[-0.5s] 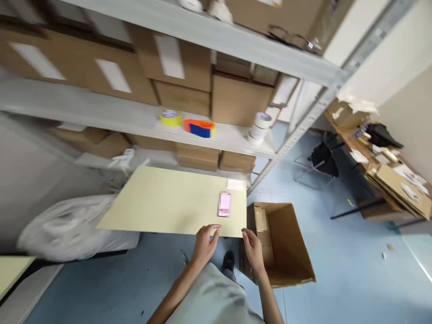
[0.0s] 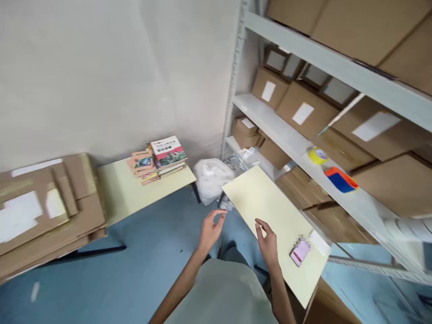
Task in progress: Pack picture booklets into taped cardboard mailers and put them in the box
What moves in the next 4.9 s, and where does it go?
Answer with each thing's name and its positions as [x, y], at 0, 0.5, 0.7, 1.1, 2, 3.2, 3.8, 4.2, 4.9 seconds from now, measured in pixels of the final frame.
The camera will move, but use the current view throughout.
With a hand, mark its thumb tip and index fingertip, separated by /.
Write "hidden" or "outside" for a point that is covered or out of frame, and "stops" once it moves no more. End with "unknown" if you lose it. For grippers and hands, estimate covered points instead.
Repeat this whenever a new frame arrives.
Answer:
pink picture booklet: [142, 162] [142, 162] [142, 162] [142, 162] [140, 164] [283, 192] [287, 193] [282, 193] [288, 192]
left hand: [224, 214]/[227, 214] [181, 181]/[183, 185] [172, 171]/[175, 176] [147, 169]/[141, 164] [141, 179]/[149, 171] [270, 184]/[270, 177] [278, 189]/[274, 194] [278, 193]/[276, 195] [279, 184]/[273, 189]
right hand: [257, 224]/[254, 220] [209, 181]/[207, 183] [200, 171]/[199, 175] [175, 159]/[174, 164] [144, 174]/[148, 178] [292, 198]/[285, 202] [298, 200]/[290, 203] [294, 202]/[292, 201] [299, 193]/[289, 193]

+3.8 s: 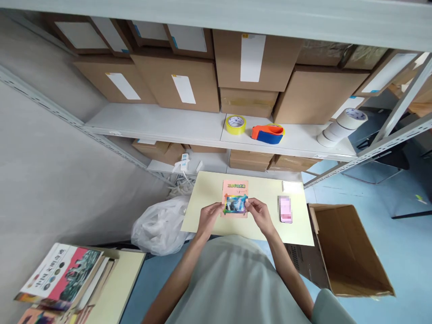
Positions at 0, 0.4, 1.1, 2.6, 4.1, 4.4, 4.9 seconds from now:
pink picture booklet: [235, 198] [232, 200] [233, 204] [232, 204] [230, 198] [228, 204] [227, 203]
left hand: [224, 205]/[226, 209] [227, 207]/[228, 209] [217, 206]/[218, 209] [220, 209]/[217, 200] [218, 203]/[219, 201] [219, 200]/[217, 209] [218, 205]/[218, 201]
right hand: [246, 202]/[244, 207] [246, 203]/[246, 198] [240, 203]/[234, 203] [241, 205]/[234, 204] [240, 202]/[239, 199] [239, 200]/[240, 210] [237, 205]/[238, 203]

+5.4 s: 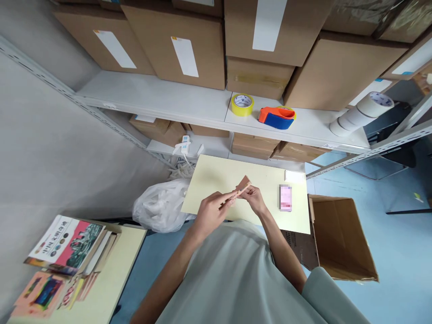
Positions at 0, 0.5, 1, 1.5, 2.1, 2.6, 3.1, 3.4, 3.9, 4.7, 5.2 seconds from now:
pink picture booklet: [242, 187] [223, 188] [205, 195] [213, 199] [207, 170] stops
white foam wrapping sheet: hidden hidden hidden hidden hidden hidden [171, 209] [167, 209] [160, 206] [202, 199] [243, 191]
left hand: [232, 200]/[238, 193] [215, 186]/[215, 182] [207, 195]/[209, 189] [201, 197]/[203, 195] [188, 181]/[191, 172] [174, 215]/[170, 208] [170, 209]/[170, 204] [158, 199]/[168, 198] [147, 205]/[163, 191] [169, 192]/[173, 194] [208, 181]/[212, 181]
right hand: [238, 191]/[237, 190] [231, 191]/[233, 192] [204, 206]/[206, 209] [215, 193]/[217, 196] [209, 176]/[214, 176] [194, 193]/[202, 194] [179, 199]/[185, 199] [161, 218]/[173, 204] [155, 194]/[163, 194] [235, 185]/[241, 188] [278, 189]/[279, 194]

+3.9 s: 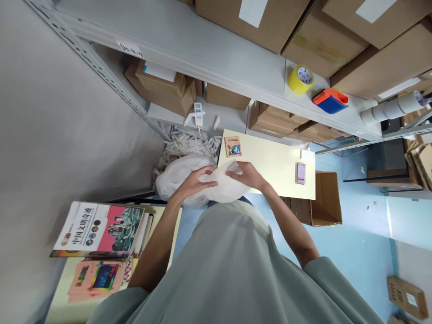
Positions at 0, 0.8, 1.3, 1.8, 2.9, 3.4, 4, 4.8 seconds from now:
white foam wrapping sheet: [226, 184] [267, 175] [295, 167] [303, 167] [278, 165] [274, 163] stops
left hand: [219, 183]/[216, 168] [229, 169]/[224, 171] [256, 159]/[256, 159] [274, 161]/[269, 164] [250, 160]/[250, 152] [268, 167]/[261, 158] [263, 167]/[256, 157] [261, 164]/[252, 154]
right hand: [225, 172]/[227, 172] [299, 164]/[297, 166] [315, 166]/[311, 170] [316, 166]/[315, 173] [295, 162]/[293, 167] [270, 167]/[269, 160] [273, 170]/[276, 162] unknown

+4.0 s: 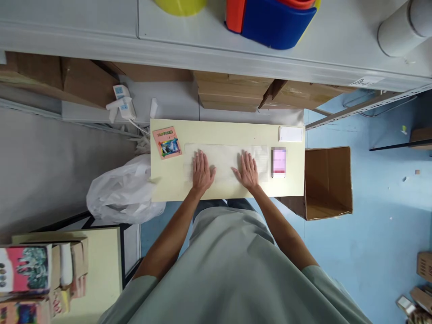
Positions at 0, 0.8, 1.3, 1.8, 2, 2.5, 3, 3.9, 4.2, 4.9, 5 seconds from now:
pink picture booklet: [167, 142] [167, 142] [167, 142] [168, 142] [169, 139] [235, 152] [240, 163] [231, 162] [236, 164] stops
left hand: [217, 167]/[206, 153] [214, 163]/[201, 149] [191, 153]/[183, 145] [165, 147]/[159, 152] [164, 144]/[160, 147] [233, 158]/[227, 160] [235, 169]/[231, 170] [226, 166]/[223, 168] [229, 168]/[226, 170] stops

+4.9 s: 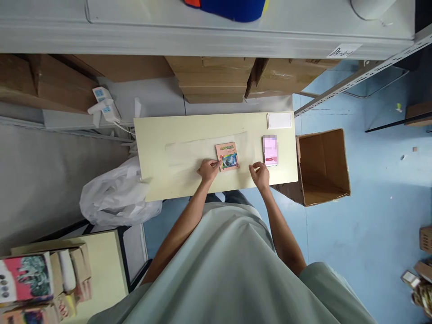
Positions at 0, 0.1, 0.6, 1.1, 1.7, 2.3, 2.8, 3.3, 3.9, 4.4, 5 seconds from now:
pink picture booklet: [227, 157] [227, 156] [226, 155] [226, 154] [227, 156] [229, 157] [226, 156] [224, 154] [220, 159] [206, 162] [207, 158]
white foam wrapping sheet: [211, 152] [210, 152] [206, 152] [204, 153] [203, 154] [207, 151] [205, 151] [201, 153] [194, 157] [195, 159] [201, 156]
left hand: [221, 161]/[220, 164] [221, 161]/[220, 164] [220, 163]/[220, 165] [218, 158]/[218, 163] [220, 161]/[218, 156] [221, 160]/[222, 152] [220, 160]/[224, 158] [230, 169]/[229, 162] [221, 169]/[222, 166] [207, 172]/[214, 181] [198, 165]/[199, 152]
right hand: [250, 165]/[252, 168] [245, 166]/[248, 168] [226, 171]/[224, 173] [223, 171]/[219, 174] [238, 157]/[238, 154] [237, 154]/[238, 154] [234, 152]/[231, 149] [239, 153]/[231, 148] [227, 151]/[220, 147] [209, 147]/[210, 149] [219, 157]/[219, 151]

